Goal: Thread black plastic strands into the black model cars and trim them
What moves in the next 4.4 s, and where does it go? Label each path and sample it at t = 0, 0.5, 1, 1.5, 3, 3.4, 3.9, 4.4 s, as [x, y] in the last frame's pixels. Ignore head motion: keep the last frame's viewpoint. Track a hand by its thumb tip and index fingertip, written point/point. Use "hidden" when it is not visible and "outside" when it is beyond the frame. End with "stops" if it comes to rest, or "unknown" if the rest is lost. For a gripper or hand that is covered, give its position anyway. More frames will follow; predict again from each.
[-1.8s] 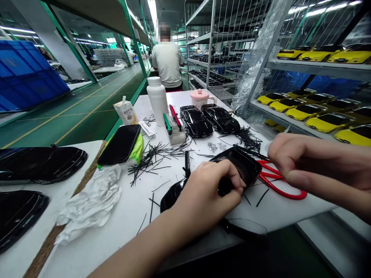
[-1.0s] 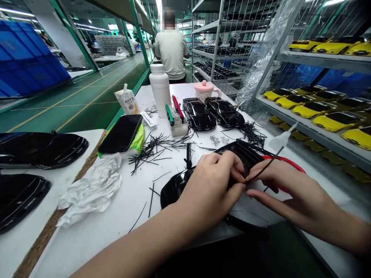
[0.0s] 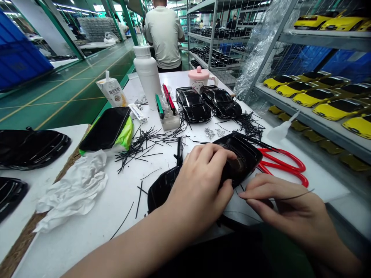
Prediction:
black model car with open doors: [214, 171] [212, 180] [210, 182] [210, 184] [209, 176] [211, 174] [206, 176] [205, 177]
long black plastic strand: [284, 198] [262, 199] [248, 206] [249, 205] [269, 188] [270, 186] [263, 183] [264, 186]
left hand: [225, 177]/[235, 162] [214, 158]/[221, 140] [215, 155]/[220, 138] [216, 157]/[222, 140] [243, 198]/[233, 196] [244, 192]/[230, 191] [237, 186]/[225, 188] [237, 189]/[226, 191]
right hand: [244, 199]/[239, 202] [237, 199]/[226, 201] [231, 203]/[218, 201] [230, 202]/[218, 200] [258, 189]/[252, 197] [254, 190]/[248, 199] [282, 160]/[275, 151] [277, 148]/[273, 150]

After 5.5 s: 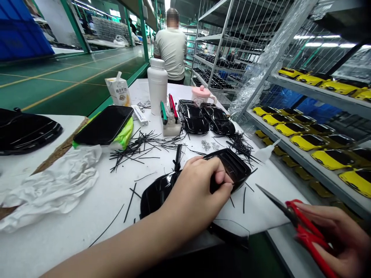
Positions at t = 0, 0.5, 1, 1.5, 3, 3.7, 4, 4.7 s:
black model car with open doors: [203, 184] [203, 183] [202, 184] [202, 184] [202, 185] [205, 196] [200, 200] [199, 198]
red-handled scissors: [296, 219] [275, 215] [273, 214] [271, 213] [277, 183] [269, 185] stops
white glue squeeze bottle: [264, 153] [264, 153] [264, 153] [264, 153] [264, 153] [296, 149] [274, 212] [261, 211]
left hand: [228, 185]/[217, 187] [228, 184]/[215, 187] [227, 185]/[215, 186] [226, 184]/[214, 186] [226, 186]/[217, 190] [218, 177]/[205, 177] [218, 176]/[207, 178] [221, 179]/[209, 180]
right hand: [290, 235]/[288, 213] [276, 230]/[277, 211] [278, 227]/[275, 210] [278, 228]/[273, 209] [279, 193]/[279, 180] [282, 153]/[288, 144] [255, 202]/[235, 206] [241, 199]/[235, 208]

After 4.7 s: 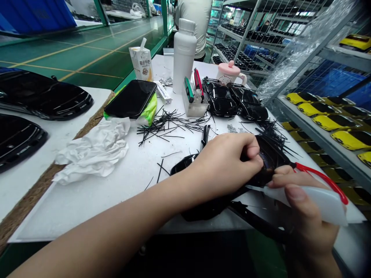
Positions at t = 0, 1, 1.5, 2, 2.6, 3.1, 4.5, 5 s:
black model car with open doors: [232, 179] [235, 179] [236, 180] [238, 180] [243, 178] [249, 179] [250, 175] [255, 170]
white glue squeeze bottle: [310, 202] [316, 202] [335, 208] [321, 170] [313, 150] stops
black tweezers: hidden hidden hidden hidden hidden [284, 153] [299, 187] outside
left hand: [259, 163]/[248, 161] [258, 162]/[248, 161] [259, 162]/[247, 161] [261, 162]/[245, 159] [264, 161]/[246, 159] [266, 161]/[248, 157] [266, 161]/[248, 157] [281, 172]/[263, 170]
right hand: [283, 186]/[273, 195] [281, 184]/[269, 193] [306, 192]/[285, 193] unknown

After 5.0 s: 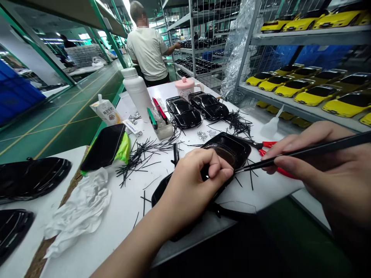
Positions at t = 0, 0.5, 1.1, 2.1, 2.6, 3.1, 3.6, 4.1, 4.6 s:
black model car with open doors: [208, 178] [208, 177] [206, 177] [201, 186] [201, 186] [201, 186] [202, 186] stops
black tweezers: [307, 153] [306, 158] [301, 160] [266, 178] [266, 177] [266, 177] [266, 176] [261, 165] [262, 165]
left hand: [231, 169]/[209, 178] [225, 175]/[213, 182] [230, 173]/[211, 184] [209, 159]/[201, 168] [210, 161]/[202, 168] [209, 161]/[202, 168] [210, 161]/[202, 168] [212, 161]/[203, 168] [214, 162]/[205, 168]
right hand: [267, 160]/[286, 156] [267, 165]/[287, 162] [266, 165]/[286, 163] [242, 185]/[249, 186] [241, 184]/[246, 183] [243, 181]/[251, 182] [237, 183]/[239, 184] [227, 180]/[230, 181] [229, 179]/[239, 184]

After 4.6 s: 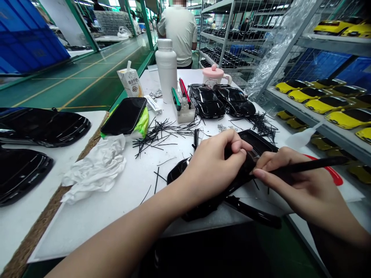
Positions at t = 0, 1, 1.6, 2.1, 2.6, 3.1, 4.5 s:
black model car with open doors: [225, 176] [225, 175] [225, 176] [227, 169] [226, 169] [223, 175] [225, 174]
thin white swab stick: hidden hidden hidden [180, 97] [230, 73] [275, 162] hidden
left hand: [242, 153]/[235, 156] [245, 153]/[236, 156] [245, 157]/[239, 160] [249, 186]/[247, 164] [248, 171]/[247, 159] [237, 153]/[244, 148] [239, 156]/[246, 151]
right hand: [253, 174]/[265, 181] [253, 177]/[264, 183] [257, 141]/[268, 142] [173, 97]/[175, 97] [242, 47]/[247, 60] [295, 141]/[296, 155] outside

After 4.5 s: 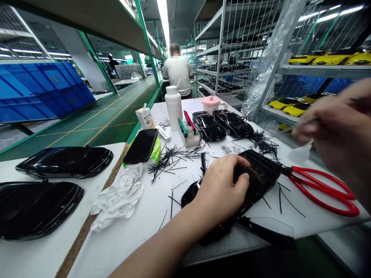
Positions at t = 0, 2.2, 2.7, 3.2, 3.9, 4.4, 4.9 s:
black model car with open doors: [237, 193] [181, 207] [215, 190] [228, 180] [232, 178] [228, 176] [228, 175]
black tweezers: hidden hidden hidden hidden [283, 130] [276, 145] [270, 160]
left hand: [245, 174]/[251, 170] [196, 275]/[155, 251] outside/[255, 244] [315, 247]/[310, 244] [202, 148]/[203, 153] [204, 150]/[204, 152] [201, 153]/[202, 150]

